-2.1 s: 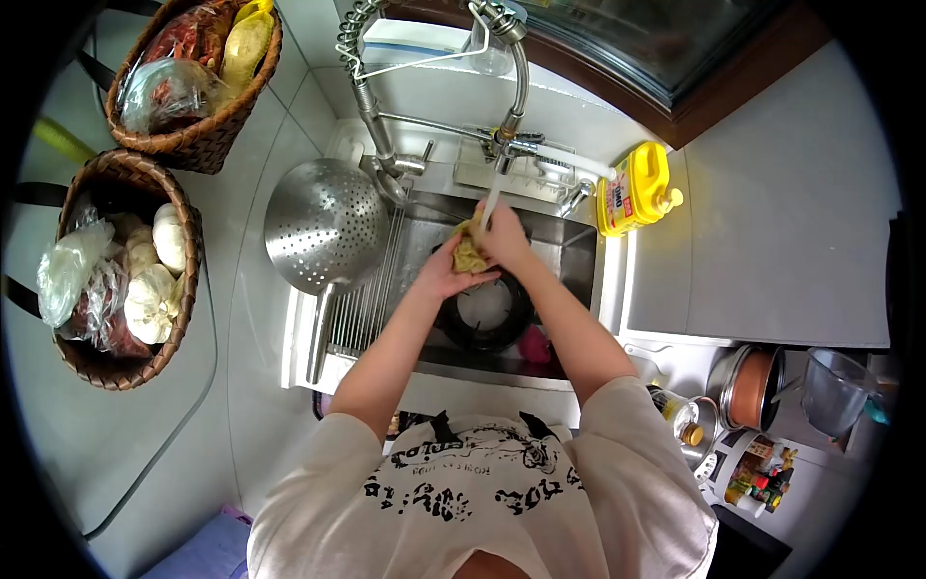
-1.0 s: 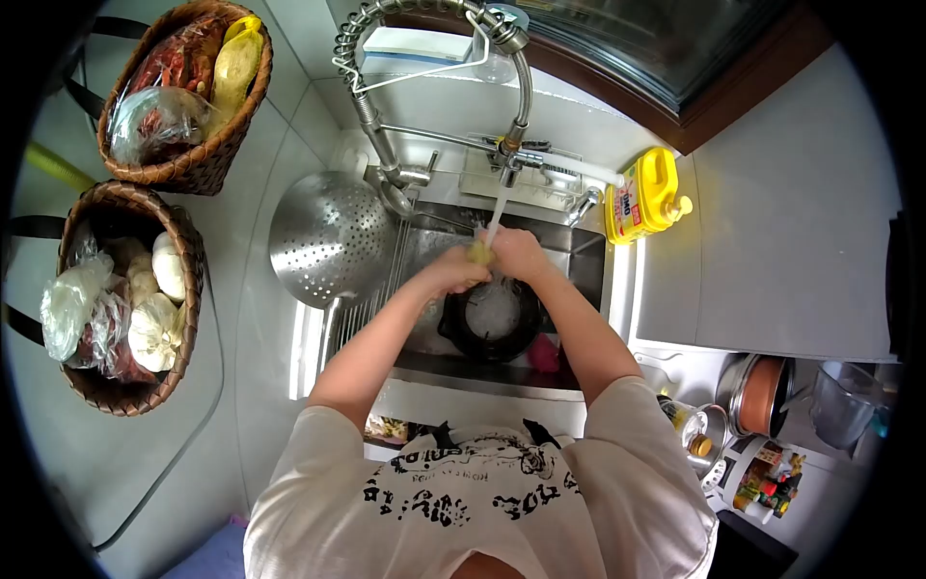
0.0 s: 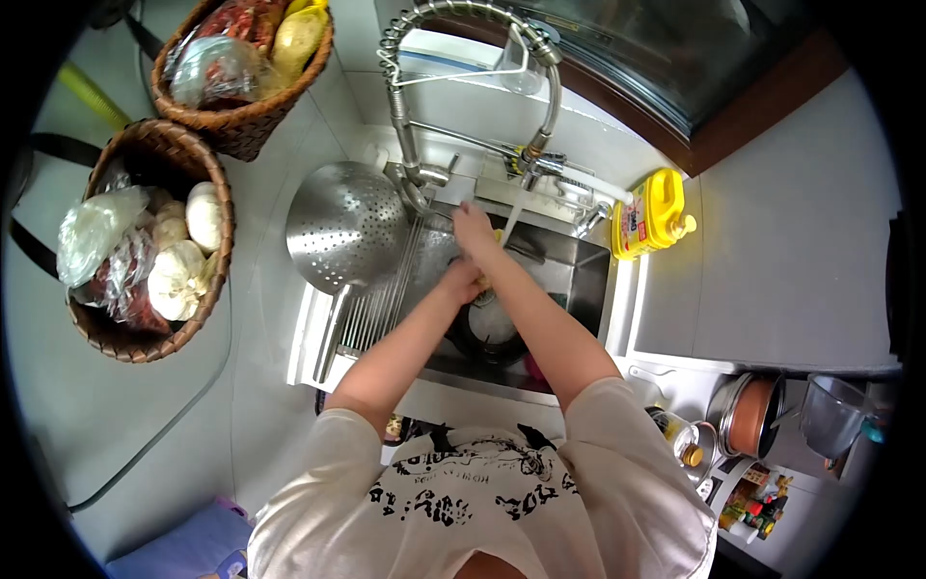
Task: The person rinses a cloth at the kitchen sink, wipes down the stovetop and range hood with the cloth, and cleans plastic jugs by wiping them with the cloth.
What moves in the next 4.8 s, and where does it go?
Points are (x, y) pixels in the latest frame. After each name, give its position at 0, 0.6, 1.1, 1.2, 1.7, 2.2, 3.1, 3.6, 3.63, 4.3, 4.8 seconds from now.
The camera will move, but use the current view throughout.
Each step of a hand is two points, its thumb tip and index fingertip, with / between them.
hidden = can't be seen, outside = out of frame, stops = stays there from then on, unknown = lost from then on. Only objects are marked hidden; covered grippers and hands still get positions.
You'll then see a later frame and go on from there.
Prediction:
yellow cloth: (485, 278) (448, 266) (501, 296) (502, 292) (500, 285) (522, 319) (518, 318) (535, 357) (542, 362) outside outside
left hand: (489, 256)/(494, 256) (454, 258)/(473, 270) (498, 310)/(500, 297) (495, 297)/(497, 283) (498, 290)/(497, 278) (529, 327)/(533, 338) (508, 320)/(508, 307) (528, 355)/(533, 343) (535, 360)/(540, 347) (595, 578)/(587, 572) outside
right hand: (457, 210)/(461, 202) (484, 266)/(460, 237) (510, 299)/(512, 289) (508, 302)/(511, 295) (511, 312)/(510, 280) (521, 311)/(520, 297) (515, 326)/(518, 327) (524, 367)/(540, 355) (529, 373)/(549, 355) outside outside

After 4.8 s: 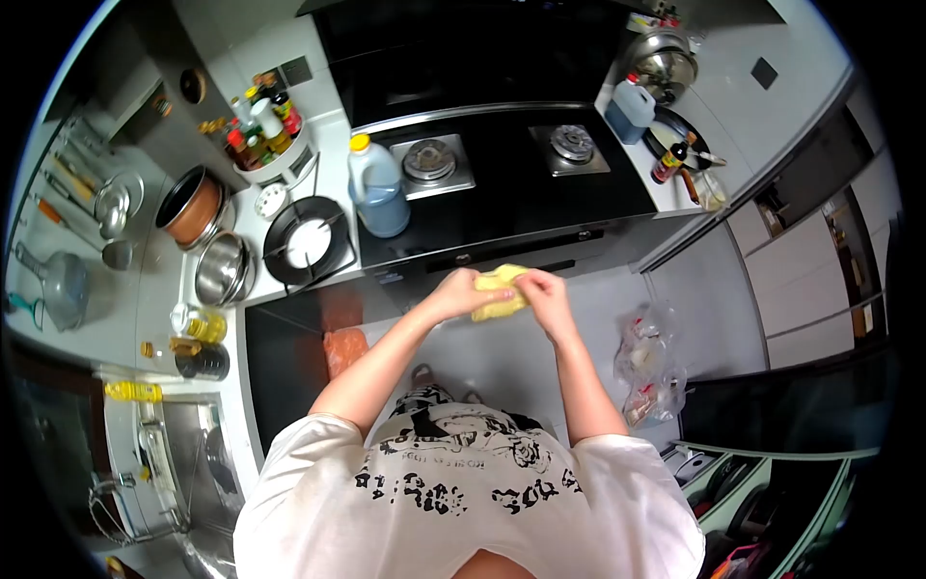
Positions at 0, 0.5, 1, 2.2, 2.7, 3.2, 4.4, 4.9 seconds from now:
yellow cloth: (499, 291) (562, 236) (538, 178) (486, 130) (535, 208) (463, 124) (604, 143) (575, 193)
left hand: (502, 287)/(484, 296) (545, 253)/(556, 231) (509, 174)/(516, 179) (465, 191)/(469, 192) (475, 187)/(480, 190) (475, 199)/(480, 201) (506, 183)/(510, 187) (493, 200)/(499, 203)
right hand: (518, 278)/(514, 275) (580, 191)/(566, 199) (582, 142)/(571, 153) (467, 120)/(479, 104) (524, 221)/(501, 205) (456, 126)/(440, 114) (601, 146)/(601, 127) (570, 198)/(574, 180)

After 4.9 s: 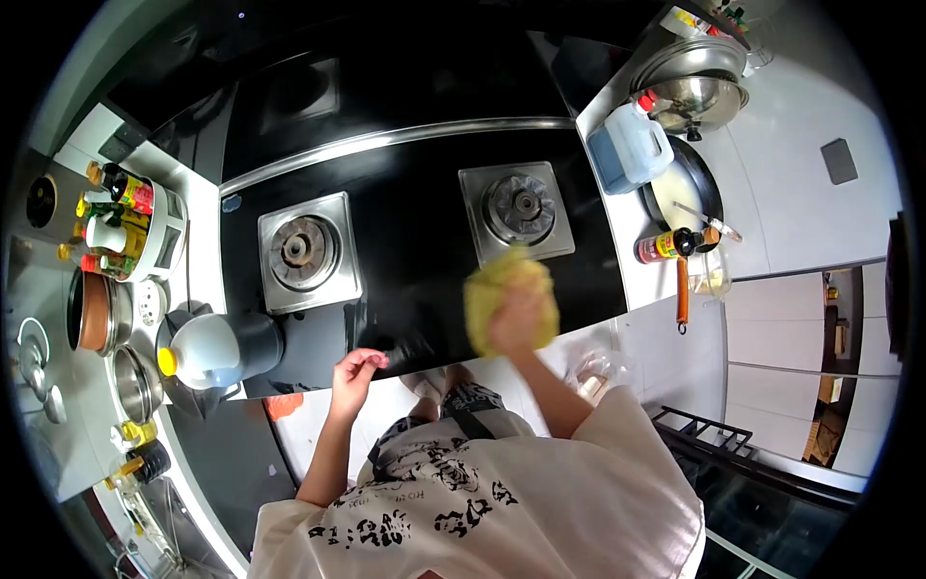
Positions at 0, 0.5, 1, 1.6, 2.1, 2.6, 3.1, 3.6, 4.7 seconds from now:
yellow cloth: (509, 303) (546, 291) (434, 314) (416, 177) (391, 330) (413, 201) (309, 184) (240, 206) (226, 251)
large plastic jug with yellow cap: (221, 350) (221, 350) (221, 350) (221, 350) (221, 350) (221, 350) (222, 351) (209, 353) (208, 484)
left hand: (374, 356)/(382, 358) (361, 366)/(369, 368) (363, 368)/(371, 369) (336, 380)/(344, 381) (335, 376)/(345, 376) (250, 409)/(246, 410) (229, 381)/(206, 380) (209, 379)/(205, 375) (220, 518)/(204, 511)
right hand: (502, 309)/(513, 279) (534, 282)/(559, 255) (404, 320)/(412, 284) (378, 178)/(407, 139) (372, 356)/(352, 332) (400, 197)/(390, 167) (301, 186)/(273, 179) (231, 211)/(211, 208) (204, 262)/(205, 225)

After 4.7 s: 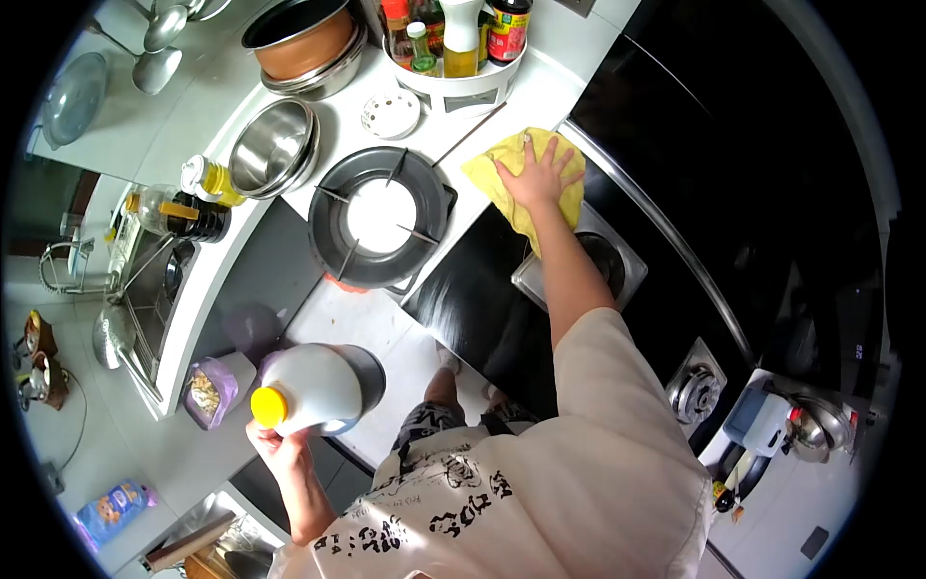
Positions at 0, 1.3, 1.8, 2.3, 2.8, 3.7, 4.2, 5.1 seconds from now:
yellow cloth: (530, 184) (539, 365) (611, 442) (499, 329) (599, 437) (633, 449) (667, 372) (651, 476)
large plastic jug with yellow cap: (318, 389) (391, 382) (361, 435) (378, 356) (384, 321) (476, 273) (474, 290) (463, 285)
left hand: (297, 433)/(279, 409) (352, 414)/(349, 402) (325, 454)/(329, 448) (337, 390)/(341, 377) (334, 344)/(344, 334) (451, 278)/(454, 281) (447, 300)/(451, 303) (518, 390)/(513, 386)
right hand: (501, 165)/(534, 138) (525, 356)/(562, 331) (603, 427)/(636, 437) (470, 312)/(500, 286) (601, 447)/(619, 457) (634, 451)/(654, 454) (660, 353)/(688, 344) (658, 496)/(666, 495)

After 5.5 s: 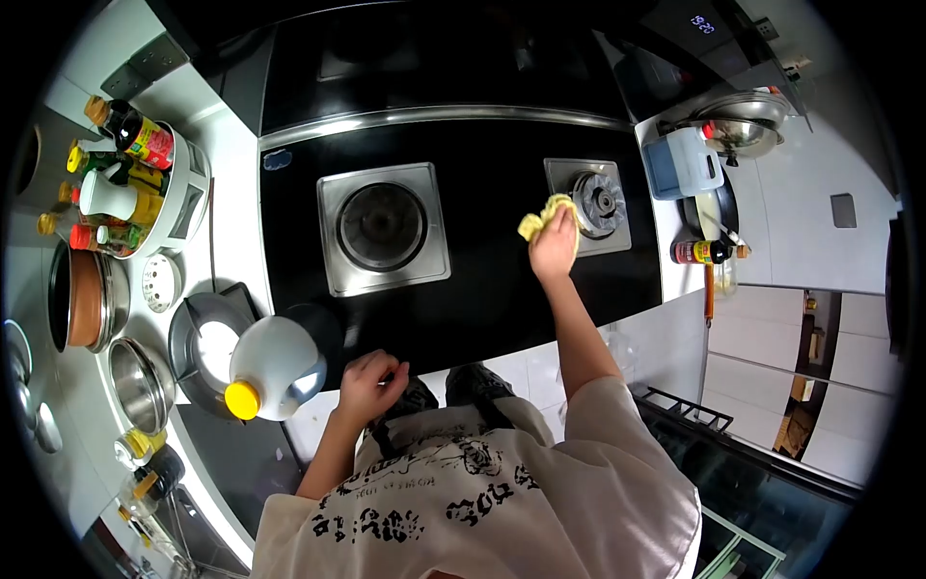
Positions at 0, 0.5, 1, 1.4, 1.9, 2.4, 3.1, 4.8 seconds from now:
yellow cloth: (551, 221) (545, 191) (647, 359) (682, 208) (559, 60) (250, 62) (615, 88) (553, 163)
left hand: (405, 366)/(393, 372) (469, 356)/(459, 363) (527, 333)/(517, 339) (559, 323)/(549, 332) (422, 327)/(420, 340) (401, 320)/(399, 332) stops
right hand: (540, 230)/(565, 206) (531, 198)/(552, 175) (663, 350)/(666, 345) (698, 221)/(700, 203) (515, 46)/(535, 16) (224, 89)/(197, 55) (616, 59)/(624, 46) (567, 163)/(550, 154)

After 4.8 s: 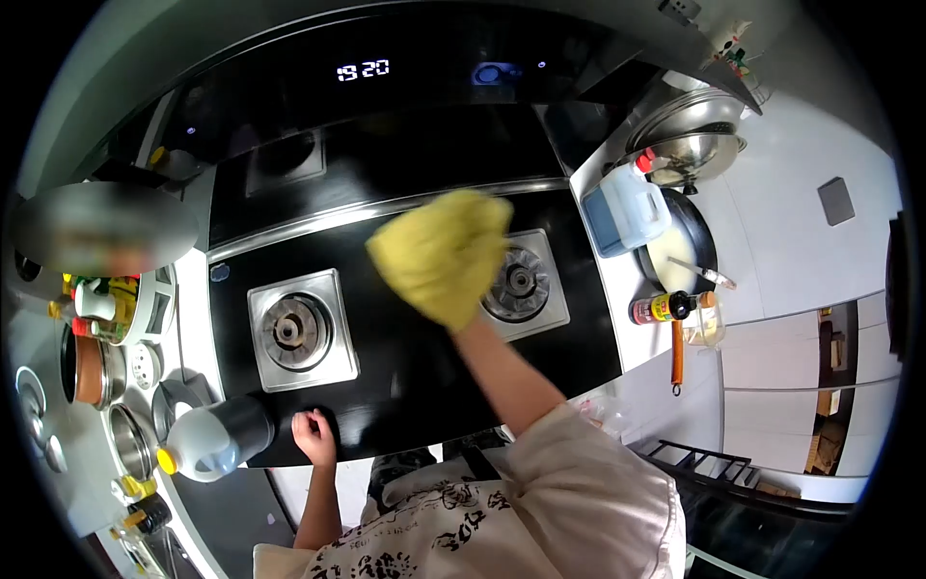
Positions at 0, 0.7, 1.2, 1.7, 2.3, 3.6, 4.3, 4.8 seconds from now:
yellow cloth: (441, 253) (584, 134) (442, 194) (497, 142) (392, 201) (229, 227) (187, 239) (275, 257)
left hand: (315, 410)/(315, 423) (373, 412)/(383, 422) (375, 409)/(385, 417) (374, 410)/(385, 418) (379, 408)/(388, 418) (386, 406)/(389, 419) stops
right hand: (458, 250)/(437, 245) (551, 130)/(552, 127) (445, 194)/(424, 185) (482, 134)/(490, 94) (391, 195)/(359, 189) (224, 235)/(194, 227) (180, 248)/(152, 244) (295, 255)/(263, 253)

